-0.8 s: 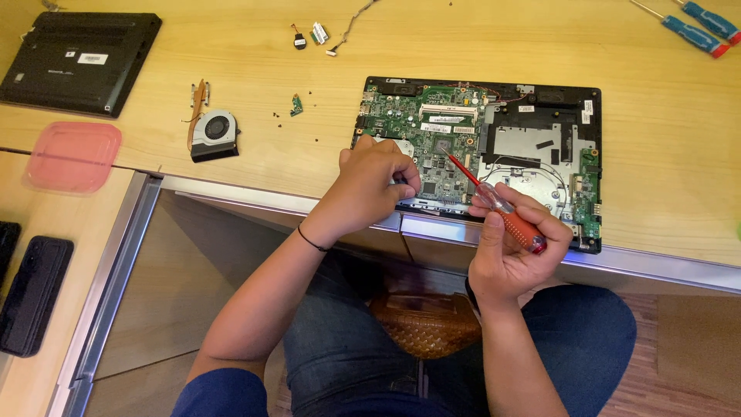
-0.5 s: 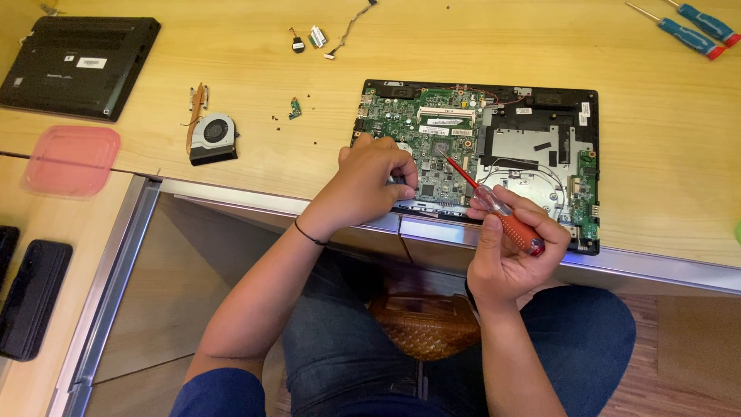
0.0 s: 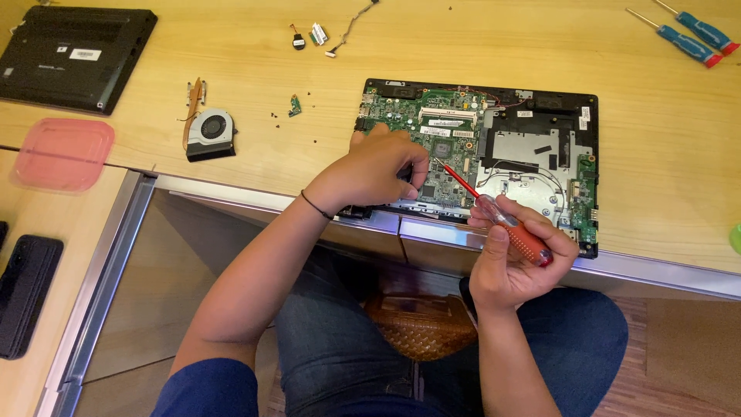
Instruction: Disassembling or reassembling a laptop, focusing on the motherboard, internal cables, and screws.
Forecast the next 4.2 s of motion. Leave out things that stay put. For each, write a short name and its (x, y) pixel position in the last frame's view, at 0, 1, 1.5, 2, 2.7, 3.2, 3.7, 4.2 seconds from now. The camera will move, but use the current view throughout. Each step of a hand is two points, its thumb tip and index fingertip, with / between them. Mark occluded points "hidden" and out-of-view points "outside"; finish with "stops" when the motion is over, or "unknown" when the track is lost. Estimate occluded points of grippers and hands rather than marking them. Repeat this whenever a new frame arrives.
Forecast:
red-orange screwdriver: (500, 215) (506, 218) (498, 226) (493, 228) (521, 239) (512, 225) (456, 209) (450, 206)
left hand: (414, 199)/(414, 189) (409, 188)/(409, 195) (404, 181)/(409, 189) (415, 195)/(411, 191) (407, 187)/(412, 190) (411, 192)/(410, 191) (407, 190)/(406, 197) (405, 193)/(406, 198)
right hand: (501, 224)/(535, 229) (508, 227)/(539, 231) (502, 229)/(536, 227) (497, 233)/(530, 231) (538, 247)/(581, 249) (526, 229)/(579, 228) (459, 214)/(508, 202) (460, 205)/(501, 200)

